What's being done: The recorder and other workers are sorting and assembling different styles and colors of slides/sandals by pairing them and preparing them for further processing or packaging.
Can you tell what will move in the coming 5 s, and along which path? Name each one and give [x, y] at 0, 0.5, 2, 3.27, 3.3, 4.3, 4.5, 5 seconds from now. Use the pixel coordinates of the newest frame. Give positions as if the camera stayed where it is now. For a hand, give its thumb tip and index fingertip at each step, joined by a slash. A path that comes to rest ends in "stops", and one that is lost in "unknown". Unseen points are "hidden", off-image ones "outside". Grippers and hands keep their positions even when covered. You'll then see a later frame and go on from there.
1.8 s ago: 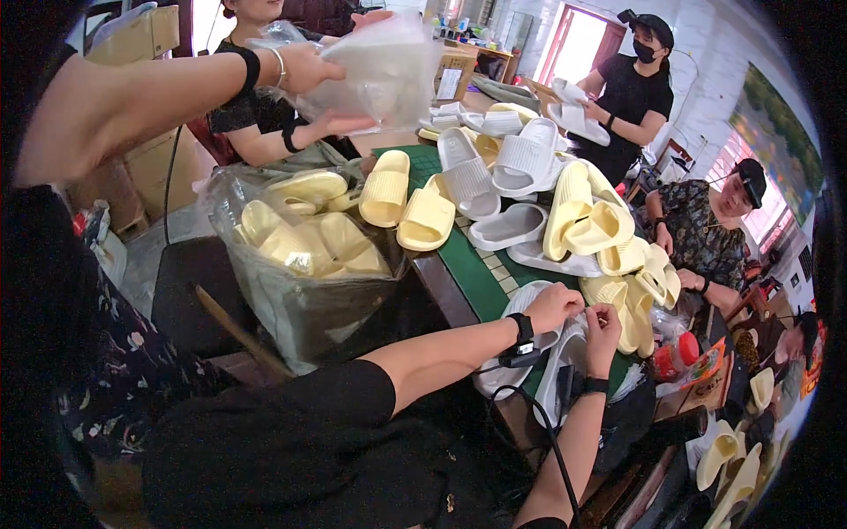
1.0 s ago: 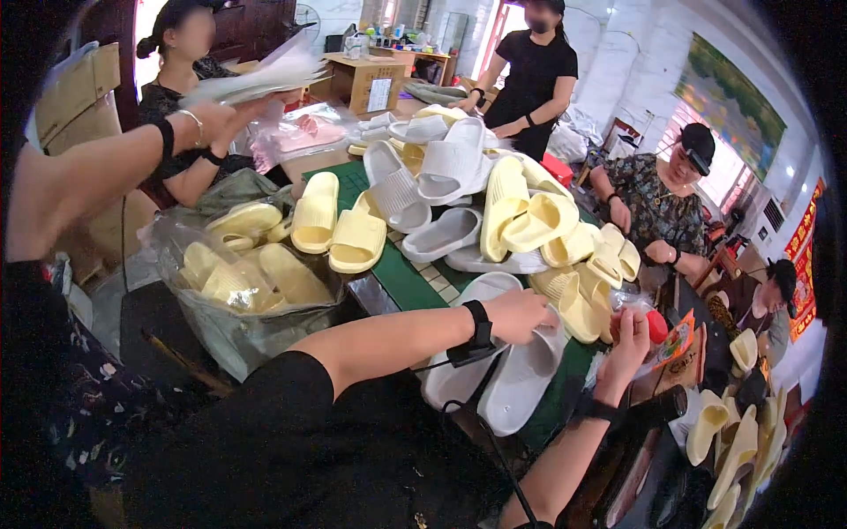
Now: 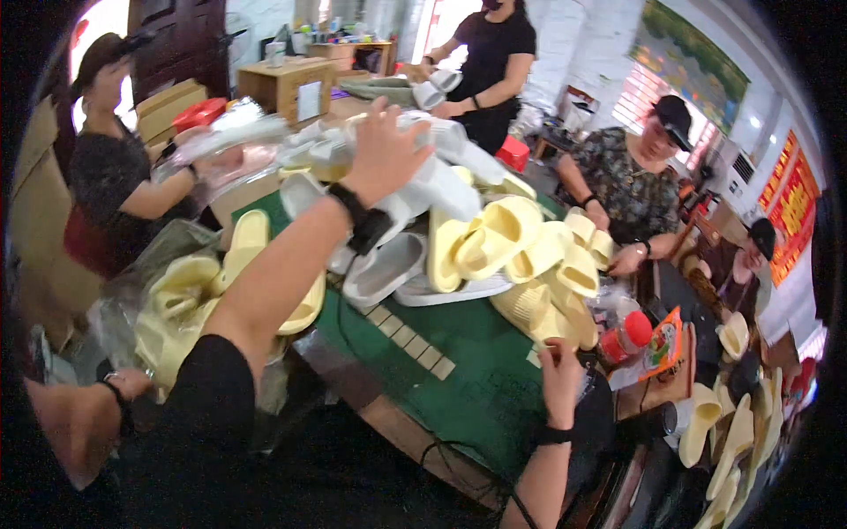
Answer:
pair of light gray slides: [421, 179] [395, 173] stops
pair of black slides: hidden hidden outside [668, 509] [669, 507] [474, 392] [466, 387] hidden
left hand: [424, 155]/[424, 131] [260, 284]/[232, 257] [402, 384]/[417, 362] [414, 388]/[420, 373] [414, 388]/[420, 372] [398, 368]/[403, 348] [400, 380]/[407, 367] [492, 363]/[493, 353]
right hand: [541, 350]/[547, 344] [519, 353]/[525, 344] [680, 443]/[703, 424] [684, 517]/[697, 503] [683, 518]/[698, 501] [496, 384]/[498, 367] [476, 383]/[471, 371] [497, 357]/[499, 359]

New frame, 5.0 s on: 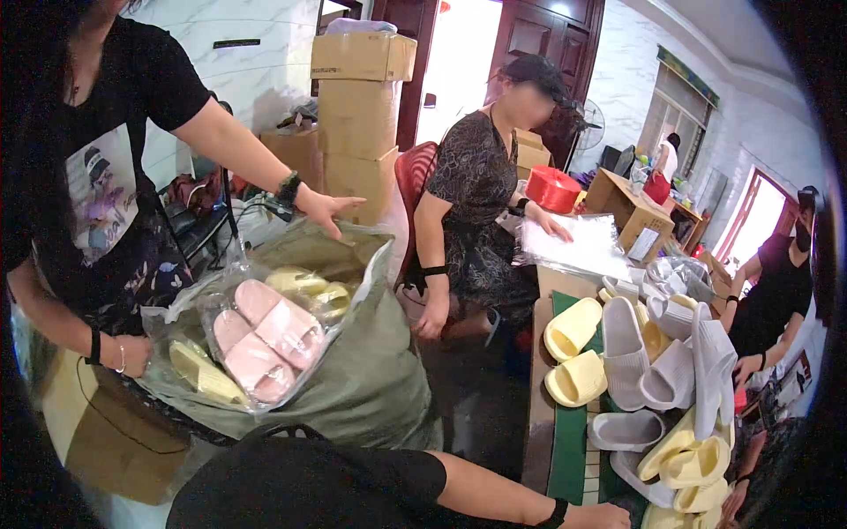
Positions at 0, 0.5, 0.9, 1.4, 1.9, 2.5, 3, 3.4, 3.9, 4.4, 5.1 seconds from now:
pair of black slides: hidden hidden hidden hidden [621, 507] hidden hidden hidden [620, 506] [619, 511] outside

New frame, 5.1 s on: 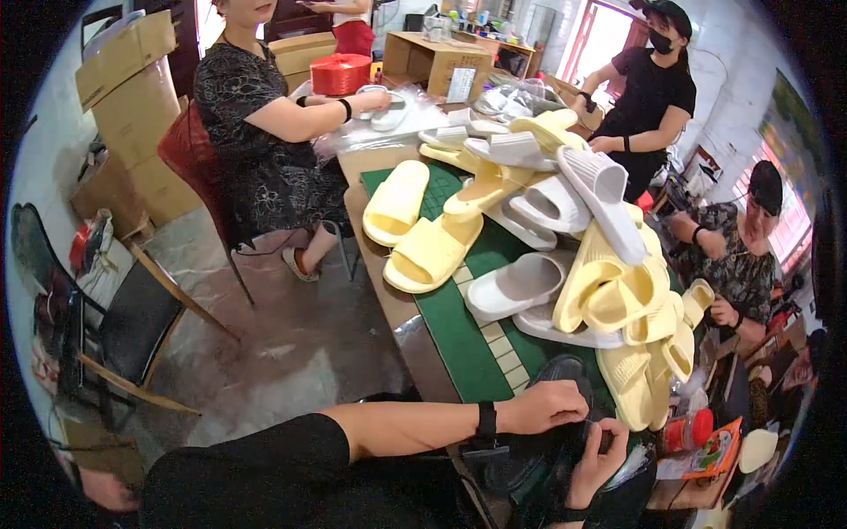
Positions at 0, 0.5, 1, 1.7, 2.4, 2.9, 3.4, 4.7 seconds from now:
pair of black slides: [545, 430] [544, 428] [561, 385] [553, 400] [567, 374] [559, 378] [554, 387] [557, 407]
left hand: [578, 419]/[577, 416] [578, 420]/[577, 416] [588, 418]/[586, 417] [497, 125]/[455, 55] [595, 408]/[603, 398] [590, 416]/[588, 413] [576, 423]/[576, 424] [565, 428]/[564, 423]
right hand: [596, 426]/[600, 428] [590, 425]/[593, 428] [598, 421]/[601, 420] [604, 416]/[601, 416] [604, 417]/[601, 415] [599, 417]/[598, 413] [585, 424]/[588, 423] [581, 427]/[581, 430]

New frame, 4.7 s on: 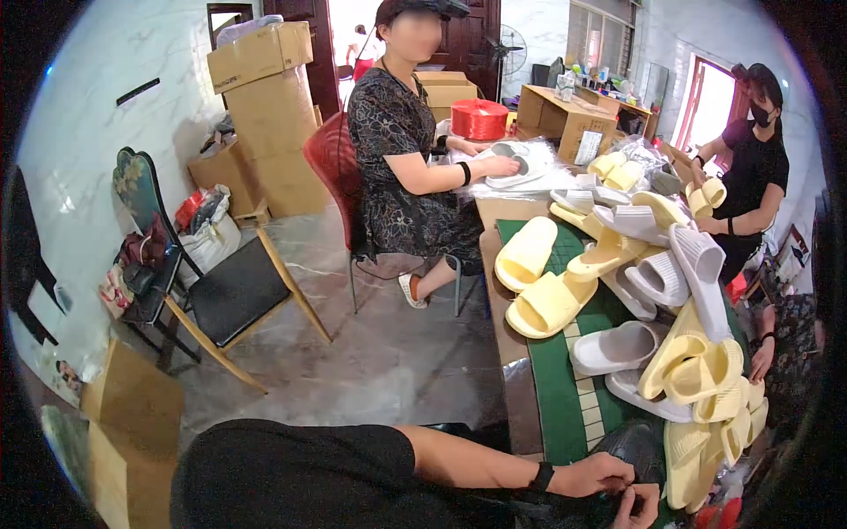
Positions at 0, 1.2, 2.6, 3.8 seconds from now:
pair of black slides: [619, 466] [620, 471] [621, 505] [612, 441]
left hand: [618, 488]/[620, 483] [620, 483]/[619, 480] [632, 504]/[656, 479] [623, 431]/[667, 404]
right hand: [634, 486]/[633, 490] [637, 486]/[638, 487] [661, 508]/[672, 498] [666, 520]/[672, 516]

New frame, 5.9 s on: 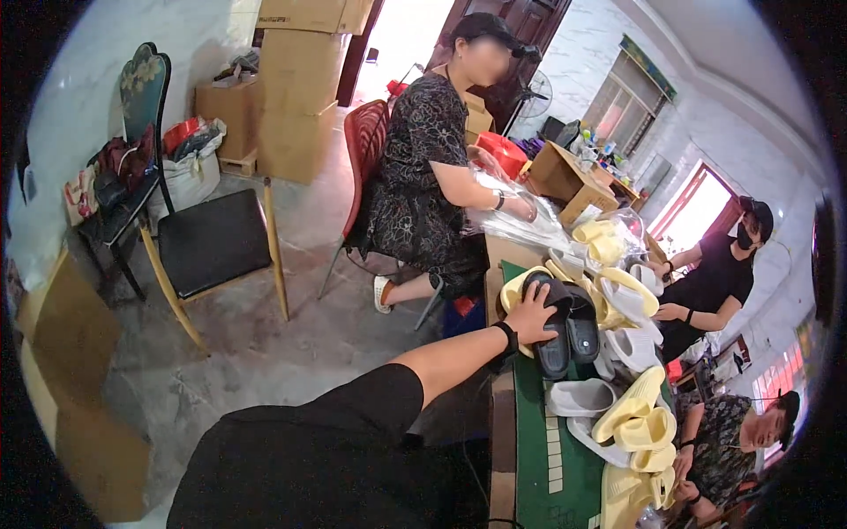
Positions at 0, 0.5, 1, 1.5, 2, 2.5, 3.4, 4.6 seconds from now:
pale yellow slide: hidden hidden hidden [661, 485] [559, 519] [526, 490] [532, 462] [561, 476]
pale yellow slide: hidden hidden hidden [684, 493] [601, 479] [587, 475] [546, 507] [610, 484]
left hand: [554, 335]/[553, 309] [554, 342]/[564, 311] [537, 406]/[560, 375] [532, 447]/[562, 417] [534, 464]/[560, 440] [514, 454]/[543, 435] [515, 415]/[522, 401] [556, 484]/[581, 439]

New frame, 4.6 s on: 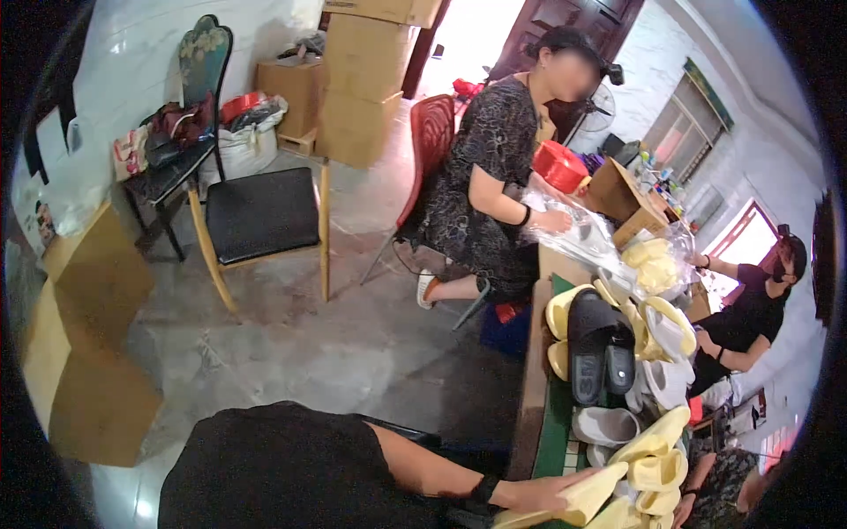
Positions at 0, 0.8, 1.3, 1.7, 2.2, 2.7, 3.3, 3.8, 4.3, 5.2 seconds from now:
pale yellow slide: [572, 501] [541, 517] outside outside outside [552, 518] [548, 512] [533, 525] stops
pale yellow slide: [614, 517] outside [591, 502] [568, 514] [571, 513] [577, 519] [577, 514] [562, 518] stops
left hand: [565, 508]/[599, 466] [524, 520]/[554, 508] [529, 521]/[558, 513] [538, 494]/[559, 488] [535, 519]/[555, 520] [585, 508]/[588, 508] [584, 514]/[585, 512] [577, 517]/[578, 513] stops
right hand: outside outside/[585, 521] outside/[582, 513] outside/[587, 525] outside [592, 525]/[590, 525] outside outside stops

